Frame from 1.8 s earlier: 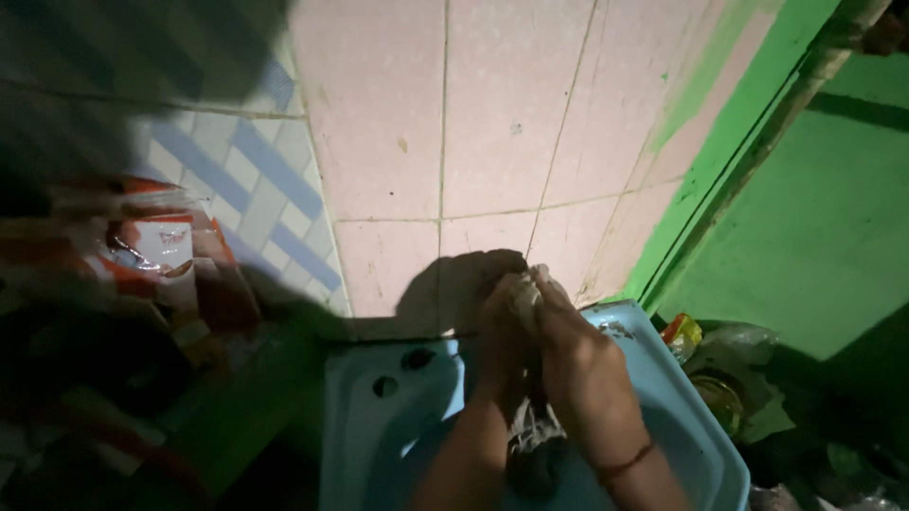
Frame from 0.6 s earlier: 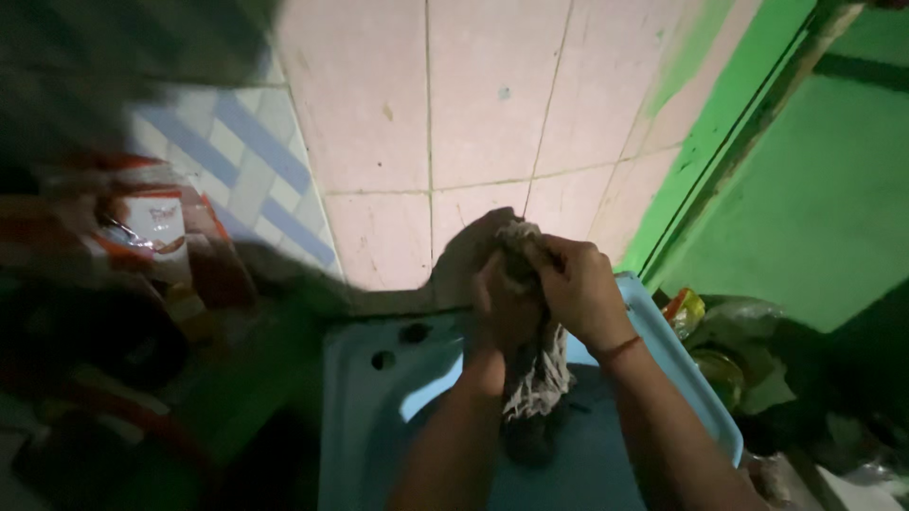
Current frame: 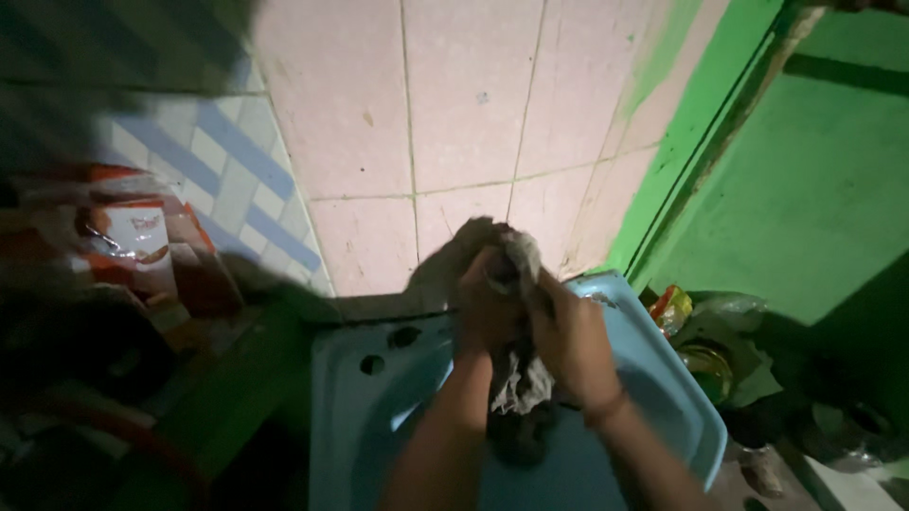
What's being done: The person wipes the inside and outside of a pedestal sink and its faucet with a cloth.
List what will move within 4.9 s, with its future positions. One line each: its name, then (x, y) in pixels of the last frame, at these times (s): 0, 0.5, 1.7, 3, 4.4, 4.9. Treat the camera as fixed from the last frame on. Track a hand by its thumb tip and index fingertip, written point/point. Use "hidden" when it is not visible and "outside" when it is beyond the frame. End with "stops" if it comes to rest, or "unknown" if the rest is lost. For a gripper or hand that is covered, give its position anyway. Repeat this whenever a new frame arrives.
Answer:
grey cleaning cloth: (521, 334) (531, 315) (534, 308) (533, 328) (534, 342) (531, 347)
left hand: (526, 279)/(515, 269) (522, 324)/(513, 260) (527, 354)/(518, 271) (524, 360)/(514, 273) stops
right hand: (529, 291)/(527, 278) (534, 310)/(541, 289) (523, 307)/(533, 310) (534, 316)/(548, 328) (548, 341)/(544, 321) (542, 361)/(540, 338)

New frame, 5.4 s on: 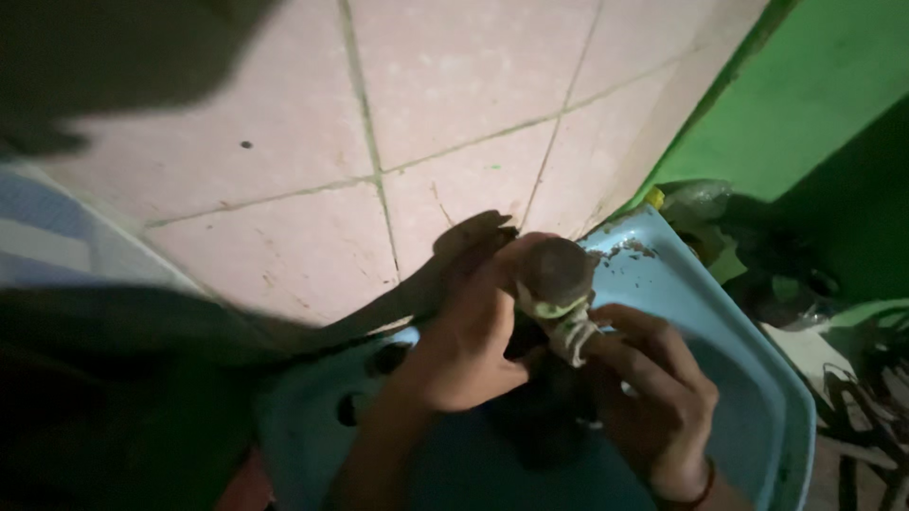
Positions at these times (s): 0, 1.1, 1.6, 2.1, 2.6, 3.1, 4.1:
grey cleaning cloth: (571, 348) (562, 372) (538, 385) (470, 432) (467, 460) (473, 482) (537, 481)
left hand: (541, 357)/(537, 247) (517, 331)/(536, 240) (477, 281)/(494, 239) (476, 291)/(493, 260) (467, 287)/(485, 259) (460, 294)/(483, 261) (467, 296)/(481, 264)
right hand: (584, 361)/(588, 339) (537, 367)/(532, 329) (530, 462)/(517, 369) (463, 493)/(436, 466) outside/(462, 509) outside/(460, 500) (559, 495)/(526, 470)

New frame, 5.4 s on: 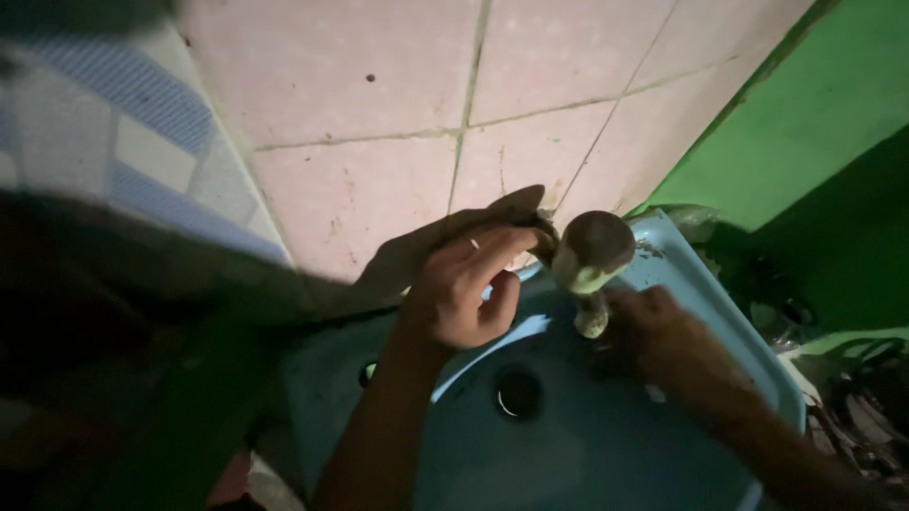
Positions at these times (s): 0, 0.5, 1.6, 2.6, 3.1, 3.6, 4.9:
grey cleaning cloth: (625, 348) (553, 444) (482, 404) (545, 428) (568, 418) (570, 388) (527, 376)
left hand: (508, 269)/(530, 236) (509, 267)/(533, 237) (510, 265)/(532, 236) (517, 269)/(536, 237) (519, 265)/(539, 249) (551, 282)/(561, 282) (525, 275)/(536, 275)
right hand: (629, 370)/(622, 346) (559, 456)/(545, 430) (464, 423)/(447, 404) (552, 469)/(537, 448) (588, 440)/(552, 421) (581, 417)/(552, 400) (522, 399)/(505, 363)

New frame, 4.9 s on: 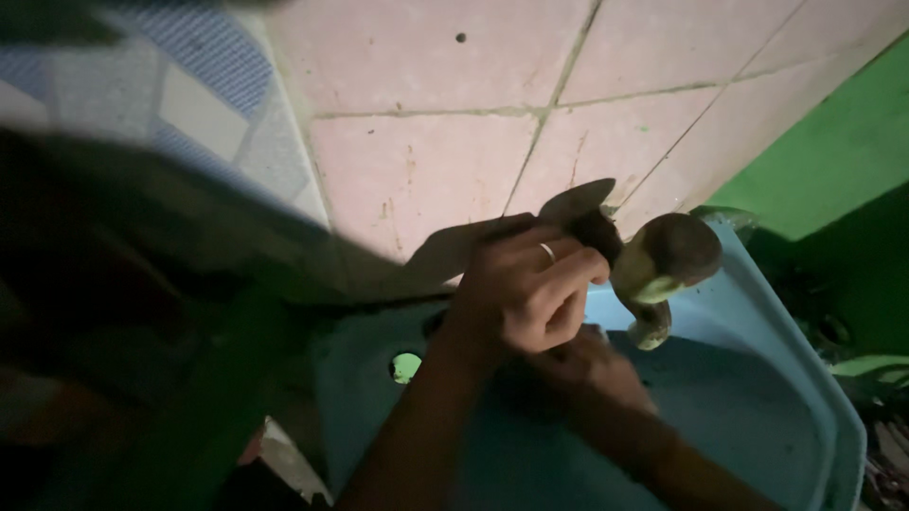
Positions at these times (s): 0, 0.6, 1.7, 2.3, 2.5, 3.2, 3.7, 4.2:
grey cleaning cloth: (547, 372) (590, 324) (579, 300) (656, 261) (574, 330) (576, 351) (688, 275) (675, 296)
left hand: (575, 271)/(590, 273) (535, 229)/(558, 238) (559, 237)/(581, 243) (550, 233)/(570, 231) (542, 229)/(569, 220) (550, 237)/(568, 236) (634, 276)/(640, 194) (642, 294)/(636, 204)
right hand: (540, 396)/(525, 357) (600, 336)/(605, 298) (560, 329)/(563, 292) (651, 305)/(665, 258) (611, 319)/(593, 277) (610, 335)/(584, 306) (687, 335)/(685, 294) (659, 347)/(678, 295)

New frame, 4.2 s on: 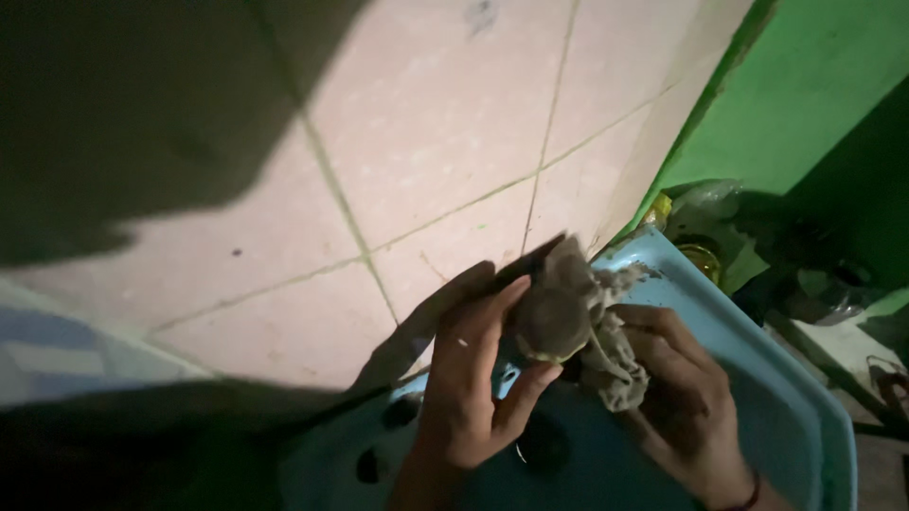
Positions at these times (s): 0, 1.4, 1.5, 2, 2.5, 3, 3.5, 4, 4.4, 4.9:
grey cleaning cloth: (608, 341) (589, 414) (595, 416) (601, 406) (582, 407) (587, 412) (578, 405) (593, 409) (591, 416) (598, 417)
right hand: (609, 394)/(607, 341) (605, 441)/(593, 406) (632, 416)/(614, 376) (608, 424)/(602, 391) (599, 431)/(593, 387) (623, 417)/(601, 385) (631, 413)/(607, 376) (645, 410)/(612, 376) (615, 427)/(599, 396) (658, 405)/(618, 378)

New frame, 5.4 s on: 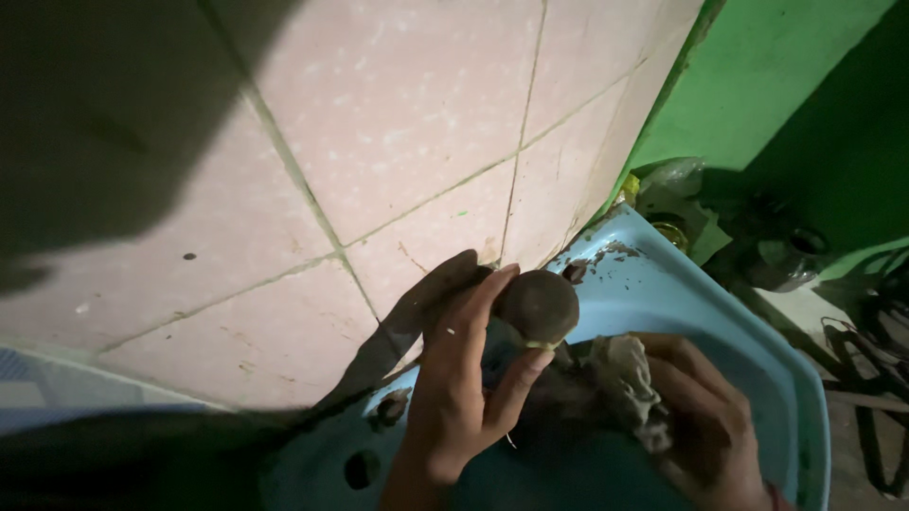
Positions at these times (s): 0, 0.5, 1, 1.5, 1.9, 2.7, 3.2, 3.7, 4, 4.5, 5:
grey cleaning cloth: (614, 386) (585, 394) (569, 365) (574, 384) (564, 382) (600, 406) (614, 402) (610, 392) (558, 400) (555, 403) (553, 407)
right hand: (628, 404)/(610, 360) (602, 410)/(596, 378) (590, 384)/(593, 364) (564, 427)/(572, 380) (568, 409)/(576, 353) (606, 378)/(557, 341) (590, 388)/(553, 366) (605, 371)/(579, 352) (602, 396)/(578, 347) (595, 384)/(585, 355) (593, 384)/(592, 372)

